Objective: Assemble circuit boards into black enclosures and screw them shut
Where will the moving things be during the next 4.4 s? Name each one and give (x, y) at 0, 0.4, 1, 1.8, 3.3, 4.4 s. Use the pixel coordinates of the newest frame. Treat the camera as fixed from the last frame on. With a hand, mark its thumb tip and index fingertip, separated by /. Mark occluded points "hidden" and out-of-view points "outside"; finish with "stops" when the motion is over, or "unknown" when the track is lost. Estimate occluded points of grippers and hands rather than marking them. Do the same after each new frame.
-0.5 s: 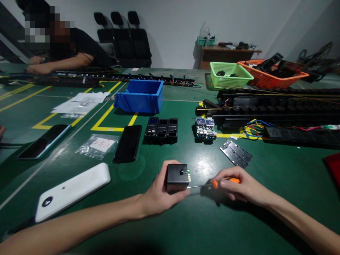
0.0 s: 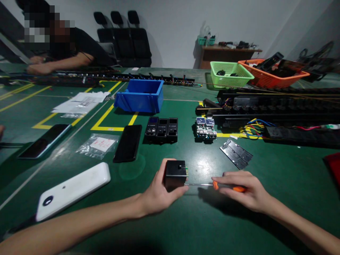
orange and black screwdriver: (219, 186) (217, 188) (218, 187) (212, 188) (215, 185) (217, 186)
left hand: (186, 189)/(179, 167) (186, 190)/(179, 167) (184, 190)/(177, 161) stops
right hand: (221, 190)/(212, 182) (224, 191)/(213, 189) (215, 176)/(207, 186) (225, 195)/(212, 191) (222, 188)/(212, 182) (216, 190)/(210, 186)

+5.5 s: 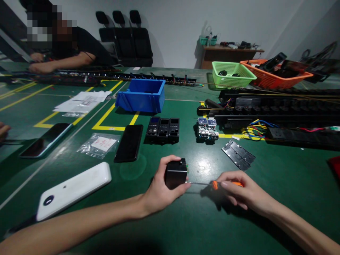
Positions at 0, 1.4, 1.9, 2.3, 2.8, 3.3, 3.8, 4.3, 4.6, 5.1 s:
right hand: (219, 183)/(215, 193) (221, 188)/(215, 187) (223, 192)/(218, 190) (225, 174)/(224, 192) (223, 187)/(219, 183) (229, 173)/(220, 180) (224, 185)/(220, 186) (224, 188)/(220, 185) (229, 174)/(220, 181) (222, 185)/(220, 183)

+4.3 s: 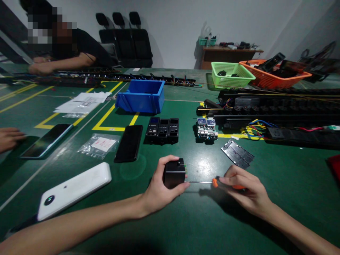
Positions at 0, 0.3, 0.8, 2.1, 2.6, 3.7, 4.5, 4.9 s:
black enclosure with fitted board and green terminals: (174, 174) (176, 174) (176, 176) (175, 176) (175, 177) (176, 176) (180, 176) (187, 186)
orange and black screwdriver: (218, 183) (219, 181) (218, 180) (219, 181) (220, 182) (221, 184) (211, 175) (211, 176)
left hand: (186, 186)/(175, 160) (186, 186)/(176, 161) (186, 188)/(176, 162) (185, 189)/(174, 163) (184, 190)/(174, 164) (186, 190)/(176, 163) (186, 187)/(177, 152) (188, 198)/(192, 166)
right hand: (223, 186)/(218, 184) (227, 173)/(219, 179) (220, 184)/(219, 181) (222, 186)/(224, 184) (223, 187)/(225, 185) (225, 189)/(224, 189) (215, 179)/(213, 175) (215, 180)/(212, 176)

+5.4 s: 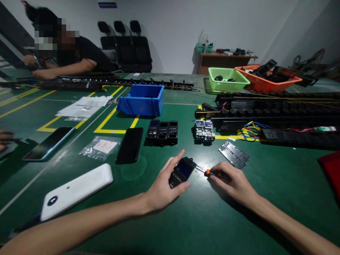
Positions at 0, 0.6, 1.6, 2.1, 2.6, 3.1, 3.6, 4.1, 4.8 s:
black enclosure with fitted board and green terminals: (182, 174) (178, 171) (180, 170) (181, 173) (156, 173) (143, 155) (142, 163) (142, 163) (142, 146)
left hand: (188, 183)/(183, 152) (181, 173)/(180, 151) (184, 174)/(183, 156) (185, 191)/(194, 161) (163, 186)/(165, 158) (153, 163)/(149, 142) (156, 130)/(153, 122) (152, 162)/(152, 137) (149, 159)/(150, 137)

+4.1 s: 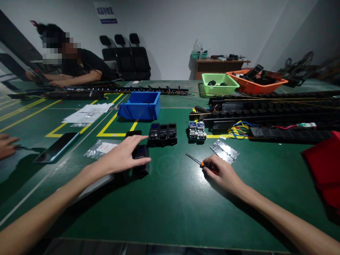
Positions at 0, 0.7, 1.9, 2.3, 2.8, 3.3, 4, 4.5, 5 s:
black enclosure with fitted board and green terminals: (140, 160) (140, 146) (146, 134) (150, 135) stops
orange and black screwdriver: (205, 165) (204, 165) (204, 164) (204, 164) (203, 165) (204, 164) (209, 159) (206, 160) (206, 160)
black enclosure shell: (172, 133) (172, 133) (172, 133) (177, 133) (177, 133) (179, 134) (180, 161) stops
left hand: (149, 158)/(149, 137) (147, 157)/(147, 138) (153, 142)/(155, 128) (155, 142)/(158, 128) (174, 142)/(175, 123) (183, 144)/(185, 123) (184, 174)/(185, 147) (183, 178)/(180, 144) (182, 178)/(179, 143)
right hand: (206, 168)/(204, 165) (206, 168)/(204, 165) (206, 168)/(203, 165) (206, 168)/(203, 165) (206, 169)/(203, 165) (206, 169)/(203, 165) (212, 164)/(209, 159) (200, 146)/(198, 132) (194, 138)/(190, 120)

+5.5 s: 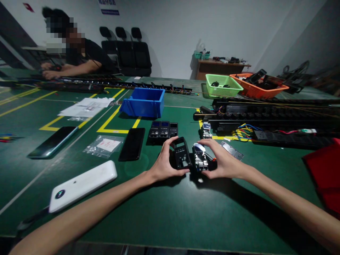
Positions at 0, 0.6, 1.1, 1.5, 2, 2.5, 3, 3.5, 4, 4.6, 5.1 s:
black enclosure shell: (182, 154) (182, 152) (179, 155) (183, 159) (185, 163) (184, 162) (184, 161) (184, 163) (186, 164) (188, 166) (187, 167)
stacked circuit board with display: (200, 159) (197, 170) (198, 169) (201, 167) (202, 168) (201, 167) (200, 166) (201, 166) (200, 168) (199, 171) (198, 170)
left hand: (188, 171)/(178, 137) (186, 167)/(177, 135) (183, 160)/(180, 141) (189, 162)/(190, 151) (191, 165)/(191, 153) (189, 162)/(190, 153) (189, 160)/(189, 152) (190, 162)/(189, 152) (193, 164)/(192, 153) (194, 170)/(195, 157) (195, 171)/(195, 157)
right hand: (205, 172)/(198, 143) (199, 185)/(197, 154) (198, 185)/(201, 151) (200, 182)/(203, 148) (199, 182)/(204, 151) (196, 186)/(205, 149) (202, 179)/(207, 150) (202, 180)/(208, 152) (201, 181)/(206, 155) (200, 186)/(205, 158) (199, 187)/(204, 157)

